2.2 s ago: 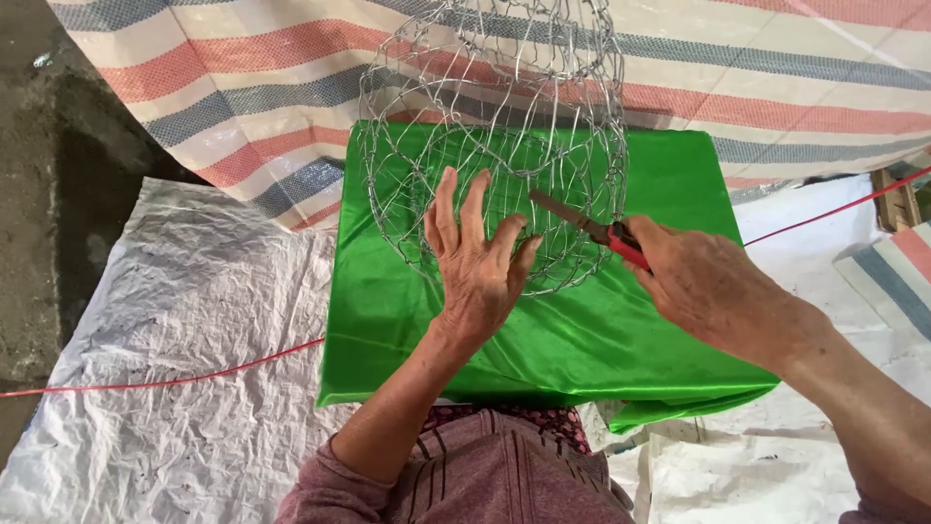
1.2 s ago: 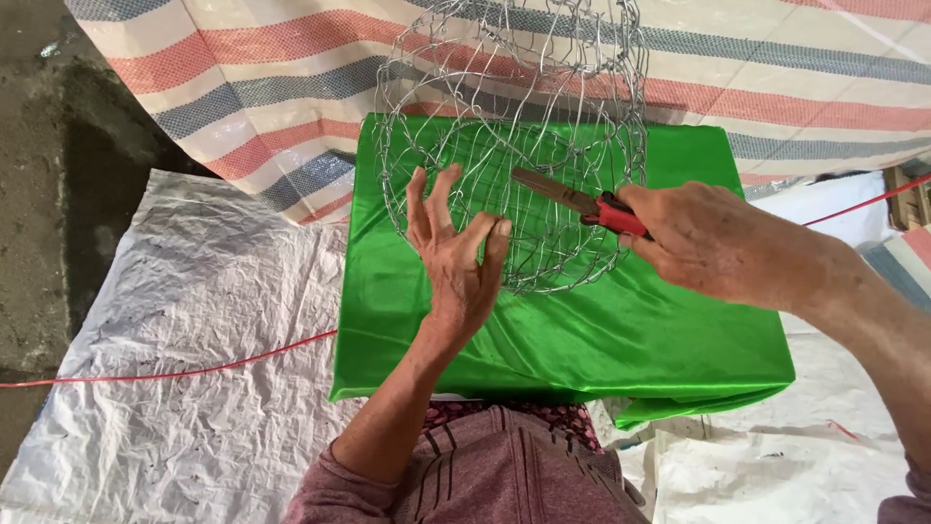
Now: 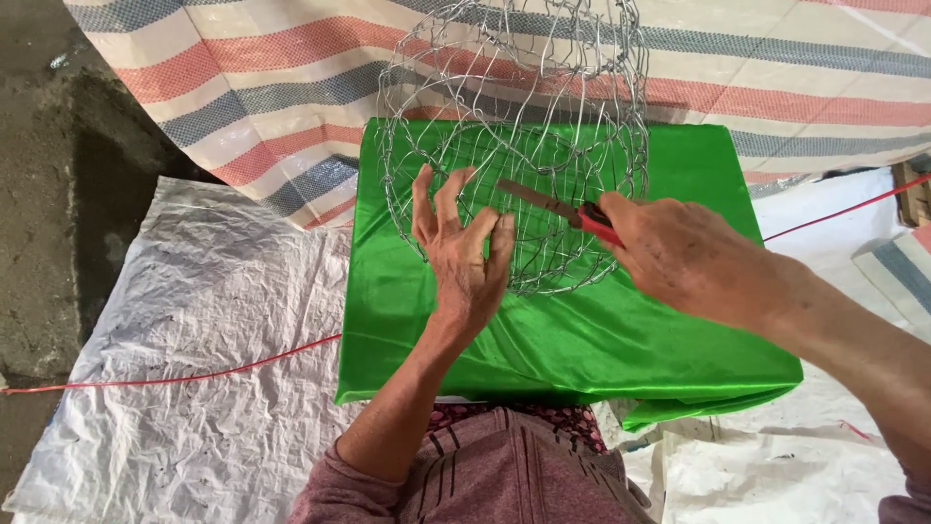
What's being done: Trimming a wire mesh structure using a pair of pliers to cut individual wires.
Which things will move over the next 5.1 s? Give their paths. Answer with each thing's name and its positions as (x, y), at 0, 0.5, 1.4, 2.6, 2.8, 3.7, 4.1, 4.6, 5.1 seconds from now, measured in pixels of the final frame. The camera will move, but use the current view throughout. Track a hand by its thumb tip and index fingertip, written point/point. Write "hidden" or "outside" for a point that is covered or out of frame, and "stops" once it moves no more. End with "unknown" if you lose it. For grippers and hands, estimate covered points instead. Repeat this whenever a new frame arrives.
red-handled pliers: (579, 218) (587, 213) (581, 231) (570, 248) (573, 242) (575, 245) (576, 236) (577, 238) (574, 257)
left hand: (511, 219)/(500, 244) (511, 222)/(500, 244) (508, 228)/(501, 237) (492, 234)/(468, 226) (506, 240)/(478, 228) (488, 254)/(472, 209) (485, 256)/(474, 207) (486, 253)/(472, 203) (500, 234)/(491, 231)
right hand: (604, 251)/(623, 244) (619, 253)/(631, 230) (618, 273)/(624, 250) (596, 273)/(611, 268) (608, 270)/(608, 253) (605, 268)/(606, 252) (623, 251)/(619, 233) (617, 256)/(607, 228) (582, 291)/(583, 294)

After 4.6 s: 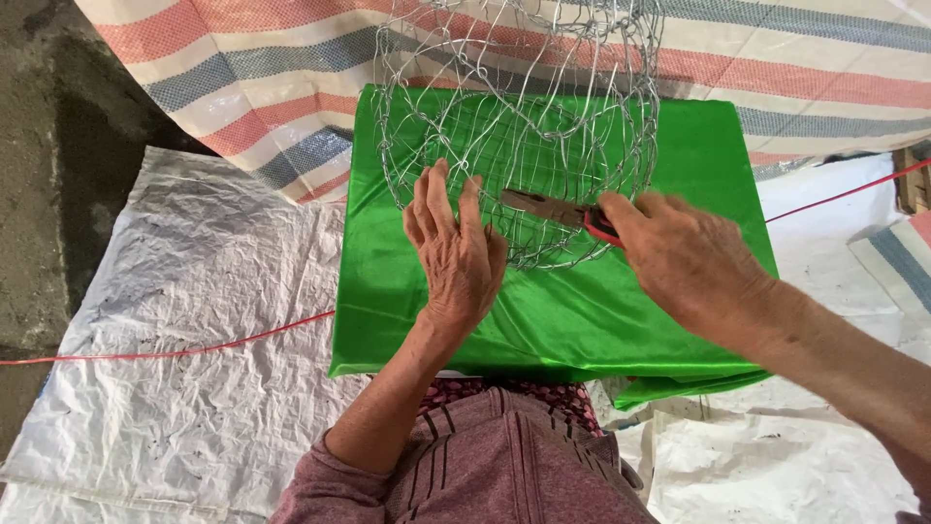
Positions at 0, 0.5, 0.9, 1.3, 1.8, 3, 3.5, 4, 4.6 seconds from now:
red-handled pliers: (583, 218) (580, 238) (590, 223) (594, 205) (591, 214) (588, 191) (582, 227) (581, 220) (598, 264)
left hand: (488, 231)/(476, 178) (504, 211)/(495, 208) (509, 206)/(489, 225) (510, 204)/(486, 232) (510, 203)/(486, 229) (510, 204)/(482, 239) (510, 213)/(487, 236) (512, 211)/(483, 242) (482, 237)/(468, 228)
right hand: (624, 239)/(615, 209) (587, 273)/(587, 277) (598, 258)/(599, 267) (609, 238)/(617, 223) (615, 250)/(614, 247) (631, 228)/(630, 217) (604, 266)/(613, 243) (620, 242)/(627, 229) (612, 299)/(598, 301)

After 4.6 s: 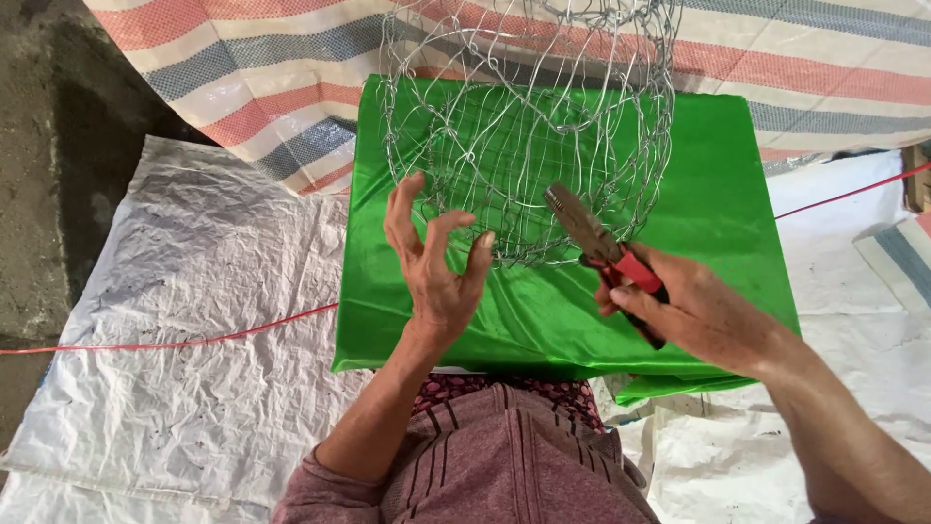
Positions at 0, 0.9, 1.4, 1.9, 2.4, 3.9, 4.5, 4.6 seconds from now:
red-handled pliers: (605, 259) (564, 246) (562, 239) (558, 280) (539, 304) (540, 293) (533, 292) (532, 291)
left hand: (486, 232)/(472, 223) (500, 230)/(500, 218) (492, 229)/(494, 223) (494, 230)/(494, 224) (490, 232)/(491, 232) (487, 235)/(491, 238) (482, 238)/(485, 243) (480, 238)/(484, 242)
right hand: (620, 294)/(605, 297) (588, 279)/(588, 258) (594, 267)/(591, 254) (567, 316)/(547, 314) (554, 322)/(536, 316) (564, 308)/(525, 314) (552, 307)/(522, 316) (550, 308)/(525, 313)

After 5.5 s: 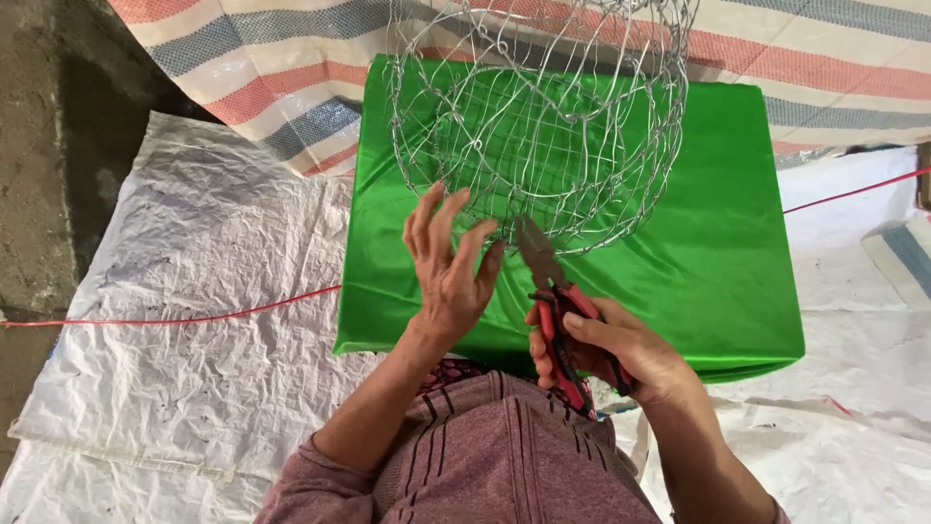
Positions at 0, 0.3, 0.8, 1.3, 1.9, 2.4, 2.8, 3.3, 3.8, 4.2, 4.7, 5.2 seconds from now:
red-handled pliers: (554, 298) (574, 302) (530, 311) (604, 304) (613, 295) (597, 295) (590, 286) (584, 284) (572, 280) (571, 280) (564, 284) (602, 301)
wire mesh basket: (537, 108) (540, 112) (537, 112) (556, 108) (538, 107) (528, 103) (529, 99) (531, 101) (533, 99) (533, 101) (536, 108) (531, 110)
left hand: (499, 234)/(495, 225) (474, 229)/(457, 213) (443, 215)/(428, 194) (505, 209)/(504, 195) (534, 226)/(527, 212) (527, 224)/(525, 223) (523, 223)/(522, 224) (523, 223)/(521, 222) (520, 219)/(517, 221) (526, 220)/(522, 222) stops
right hand: (565, 319)/(552, 314) (579, 320)/(563, 322) (523, 327)/(519, 321) (598, 323)/(576, 312) (587, 320)/(596, 319) (612, 317)/(589, 304) (613, 306)/(583, 295) (611, 305)/(580, 291) (594, 299)/(566, 287) (592, 301)/(570, 293) (584, 301)/(563, 298) (616, 326)/(591, 306)

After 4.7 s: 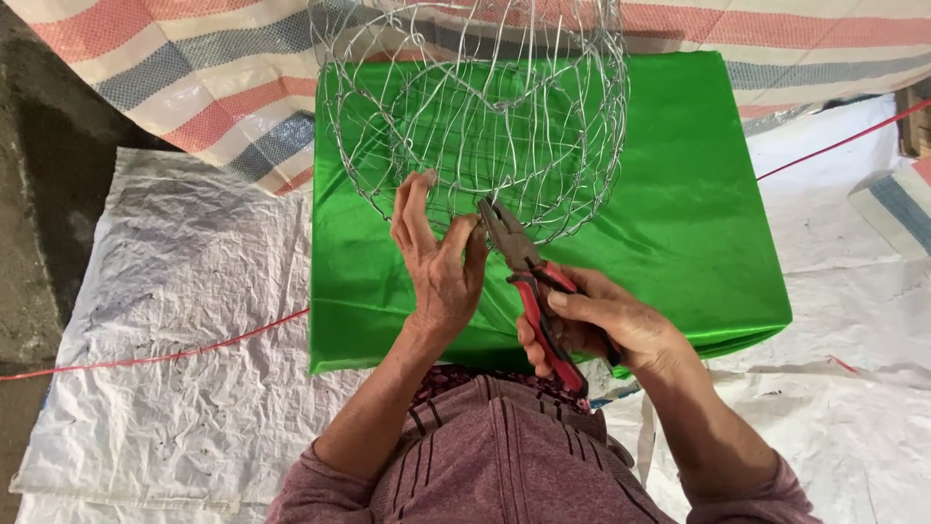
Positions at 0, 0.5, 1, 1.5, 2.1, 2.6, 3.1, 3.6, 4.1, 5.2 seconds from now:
red-handled pliers: (531, 278) (572, 290) (577, 285) (576, 281) (575, 280) (565, 287) (558, 278) (555, 285) (618, 283) (602, 270)
wire mesh basket: (473, 105) (470, 108) (470, 107) (472, 108) (469, 110) (468, 108) (467, 107) (474, 100) (486, 97) (485, 89)
left hand: (481, 220)/(478, 225) (486, 219)/(479, 217) (484, 219)/(479, 222) (483, 221)/(478, 224) (479, 219)/(476, 222) (480, 221)/(476, 223) (479, 221)/(474, 223) (480, 217)/(479, 221) (489, 232)/(482, 218) (591, 144)/(583, 133)
right hand: (552, 293)/(533, 292) (588, 314)/(563, 296) (597, 307)/(572, 294) (591, 301)/(573, 296) (587, 302)/(578, 298) (586, 308)/(563, 298) (571, 297)/(558, 293) (556, 304)/(556, 283) (628, 301)/(611, 297) (610, 295)/(589, 283)

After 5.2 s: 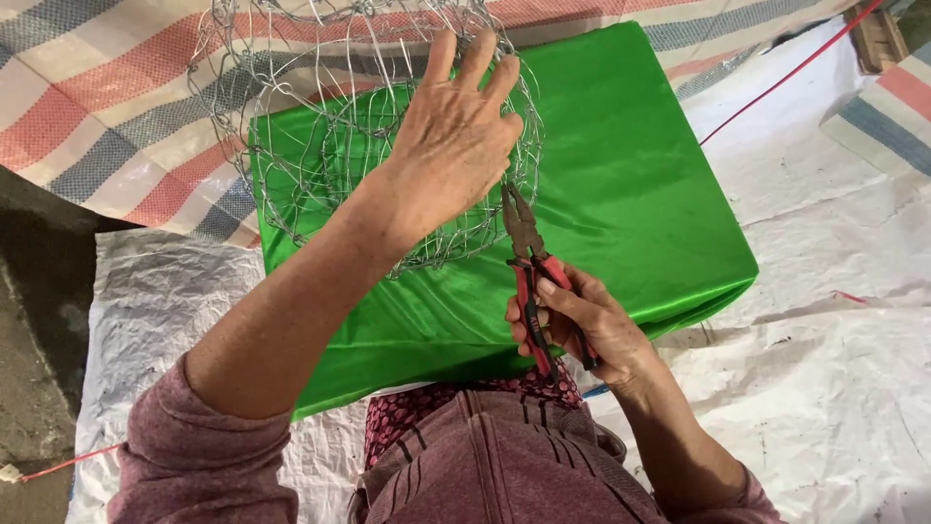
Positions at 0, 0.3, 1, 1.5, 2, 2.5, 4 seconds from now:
red-handled pliers: (532, 265) (533, 264) (556, 253) (541, 255) (538, 254) (545, 251) (530, 257)
wire mesh basket: (375, 119) (376, 119) (372, 123) (374, 124) (364, 130) stops
left hand: (493, 146)/(483, 137) (492, 140)/(487, 134) (483, 135)/(507, 106) (496, 124)/(504, 98) (495, 135)/(496, 122) (486, 142)/(488, 135) (493, 136)/(479, 134)
right hand: (542, 288)/(526, 279) (543, 285)/(527, 278) (561, 276)/(541, 261) (544, 279)/(526, 265) (534, 275)/(527, 266) (544, 276)/(545, 276) (530, 284)/(519, 274)

